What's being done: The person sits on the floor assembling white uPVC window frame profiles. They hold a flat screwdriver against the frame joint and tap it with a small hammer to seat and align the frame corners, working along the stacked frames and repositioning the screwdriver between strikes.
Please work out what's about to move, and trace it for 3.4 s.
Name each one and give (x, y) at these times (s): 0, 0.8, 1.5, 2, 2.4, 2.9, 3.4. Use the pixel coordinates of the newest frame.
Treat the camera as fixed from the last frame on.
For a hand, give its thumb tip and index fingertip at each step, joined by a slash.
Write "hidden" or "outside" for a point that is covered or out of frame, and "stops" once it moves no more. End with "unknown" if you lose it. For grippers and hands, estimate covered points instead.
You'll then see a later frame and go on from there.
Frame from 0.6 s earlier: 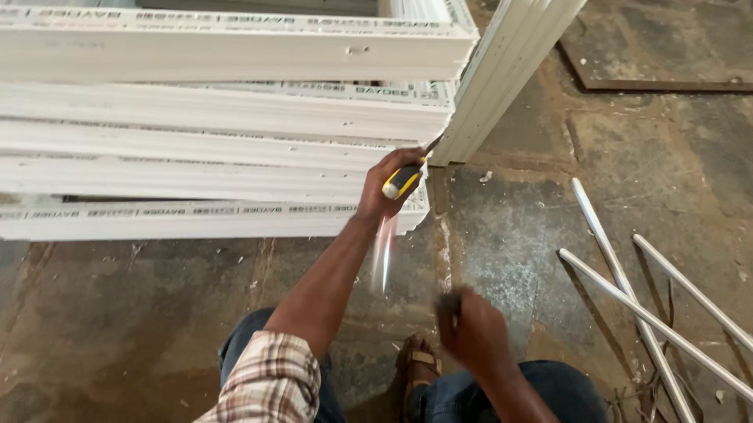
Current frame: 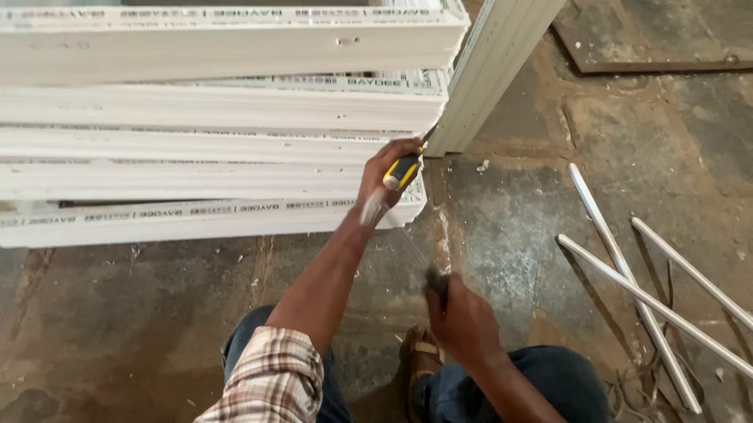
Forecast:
yellow and black flat screwdriver: (406, 168) (410, 169) (425, 207) (358, 217) (390, 233) stops
small hammer with red tip and black grip: (414, 255) (430, 332) (512, 211) (467, 167) (470, 172) (447, 181) (468, 183)
left hand: (419, 167)/(418, 151) (421, 168)/(422, 152) (432, 207)/(440, 189) (374, 221)/(373, 202) (391, 235)/(404, 215) (387, 241)/(404, 220) (382, 236)/(400, 216)
right hand: (429, 296)/(446, 293) (439, 315)/(449, 302) (501, 221)/(495, 235) (455, 174)/(445, 188) (460, 180)/(453, 192) (445, 186)/(438, 201) (460, 192)/(455, 204)

